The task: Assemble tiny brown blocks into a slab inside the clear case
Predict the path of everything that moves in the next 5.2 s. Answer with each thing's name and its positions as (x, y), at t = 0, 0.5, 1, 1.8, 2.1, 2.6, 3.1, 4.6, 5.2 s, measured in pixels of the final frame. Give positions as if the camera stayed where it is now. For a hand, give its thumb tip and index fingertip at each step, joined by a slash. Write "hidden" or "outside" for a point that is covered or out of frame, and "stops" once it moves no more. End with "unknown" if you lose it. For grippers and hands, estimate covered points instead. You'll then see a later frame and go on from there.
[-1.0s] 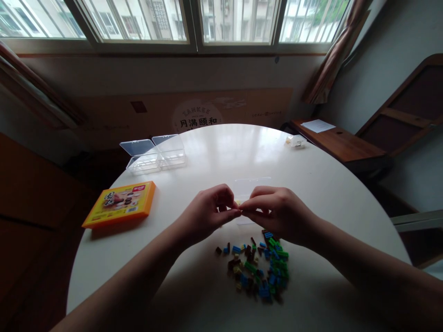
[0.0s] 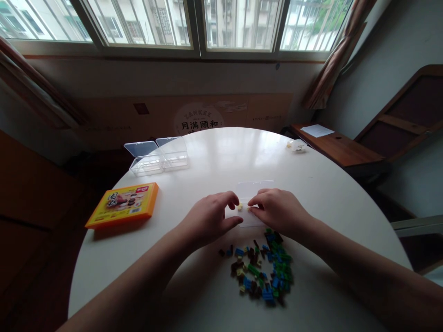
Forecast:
tiny cream block: hidden hidden hidden hidden hidden (223, 228) (225, 223) (250, 216) (250, 214)
left hand: (240, 221)/(237, 209) (240, 221)/(236, 206) (240, 222)/(236, 207) (240, 222)/(236, 208) (234, 216)/(228, 208) (220, 229)/(222, 230) (223, 223)/(226, 225) (243, 217)/(232, 209) (242, 221)/(232, 211)
right hand: (253, 208)/(248, 209) (252, 208)/(245, 210) (251, 208)/(243, 208) (251, 208)/(244, 209) (254, 205)/(247, 205) (258, 202)/(250, 202) (260, 199)/(251, 198) (254, 217)/(249, 220) (260, 213)/(249, 216)

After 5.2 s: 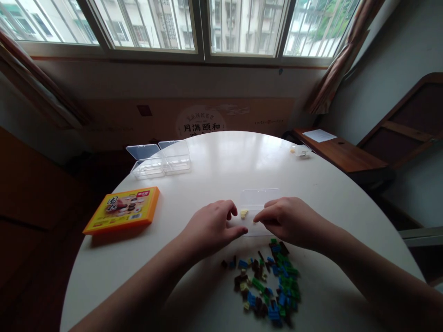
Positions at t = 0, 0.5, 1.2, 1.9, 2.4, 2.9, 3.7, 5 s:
tiny cream block: (254, 222) (250, 216) (247, 214) (246, 213) (247, 213) (247, 213) hidden hidden
left hand: (246, 230)/(235, 218) (246, 231)/(236, 219) (245, 232)/(235, 220) (246, 231)/(235, 221) (235, 248)/(234, 249) (239, 268)/(249, 275) (228, 239)/(232, 242) (229, 240)/(232, 242)
right hand: (265, 222)/(254, 225) (261, 214)/(250, 214) (257, 217)/(248, 217) (257, 216)/(248, 217) (273, 231)/(258, 236) (301, 268)/(297, 289) (260, 274)/(269, 285) (259, 280)/(267, 288)

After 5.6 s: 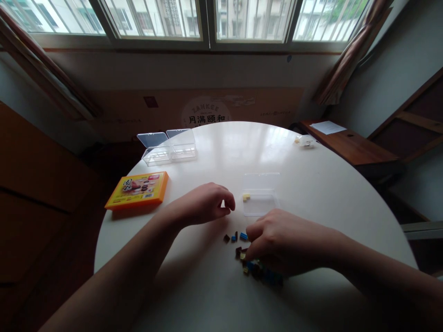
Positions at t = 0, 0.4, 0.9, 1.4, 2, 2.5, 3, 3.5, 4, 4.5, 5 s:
tiny cream block: hidden (243, 255) hidden hidden (257, 202) (257, 201) (256, 204) (253, 200) (252, 201) (250, 201) (248, 199)
left hand: (226, 212)/(233, 214) (228, 212)/(232, 215) (224, 209)/(230, 212) (226, 220)/(226, 217) (227, 216)/(224, 215) stops
right hand: (264, 257)/(258, 268) (258, 256)/(265, 261) (253, 254)/(261, 261) (250, 254)/(258, 259) (260, 203)/(261, 208) (261, 200)/(259, 204) (259, 204)/(256, 207) (258, 199)/(254, 202) (255, 200)/(253, 203) (257, 203)/(251, 204) (256, 201)/(249, 202)

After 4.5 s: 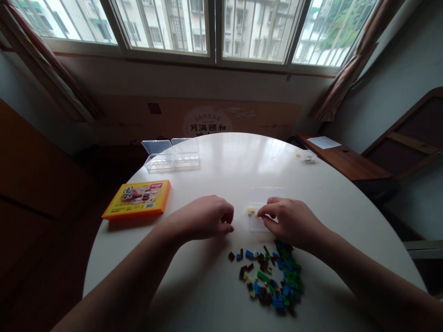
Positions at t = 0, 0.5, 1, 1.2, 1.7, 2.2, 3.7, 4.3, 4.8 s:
tiny cream block: hidden hidden hidden hidden hidden (228, 231) (261, 216) (264, 215) (258, 215)
left hand: (232, 231)/(227, 230) (232, 231)/(227, 230) (232, 231)/(226, 230) (231, 230)/(225, 230) (232, 230)/(224, 230) (227, 227)/(223, 229) (261, 217)/(259, 219) (251, 218)/(252, 207) (250, 224)/(254, 203)

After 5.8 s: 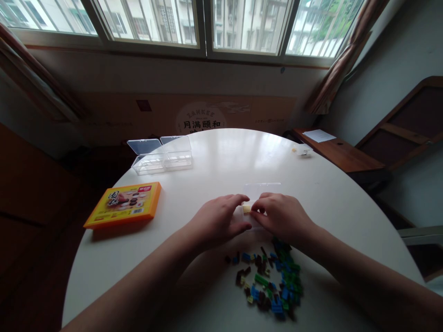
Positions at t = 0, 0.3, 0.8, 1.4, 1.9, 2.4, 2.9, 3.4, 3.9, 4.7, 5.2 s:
tiny cream block: hidden hidden hidden hidden hidden hidden (268, 244) (260, 212) (260, 214) (253, 209) (251, 209)
left hand: (247, 226)/(250, 202) (247, 226)/(248, 206) (243, 244)/(232, 236) (249, 259)/(258, 263) (250, 261)/(260, 262) (248, 259)/(251, 262) (247, 252)/(249, 252) (227, 231)/(228, 234) (230, 236)/(227, 237) (231, 237)/(229, 237) (228, 232)/(231, 235)
right hand: (255, 211)/(253, 214) (254, 212)/(254, 215) (274, 235)/(271, 243) (286, 268)/(291, 282) (286, 267)/(294, 281) (281, 269)/(286, 281) (279, 248)/(273, 253) (263, 212)/(260, 214) (265, 213)/(262, 216) (260, 210)/(255, 212) (259, 210)/(253, 211)

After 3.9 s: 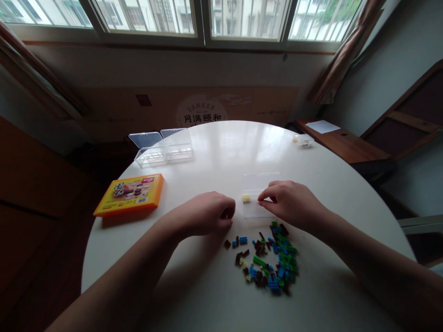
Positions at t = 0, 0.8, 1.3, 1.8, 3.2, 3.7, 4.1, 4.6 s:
tiny cream block: (258, 202) (251, 198) stops
tiny cream block: hidden hidden hidden (230, 221) hidden (224, 214) (226, 214) (228, 209)
left hand: (229, 222)/(226, 224) (230, 223)/(228, 223) (227, 218)/(230, 222) (227, 218)/(230, 220) (225, 220)/(226, 221) (223, 218)/(219, 216) (224, 215)/(222, 219) (226, 210)/(227, 213)
right hand: (262, 201)/(260, 204) (258, 198)/(253, 200) (257, 199)/(251, 200) (257, 199)/(252, 200) (266, 198)/(256, 199) (265, 201)/(257, 203) stops

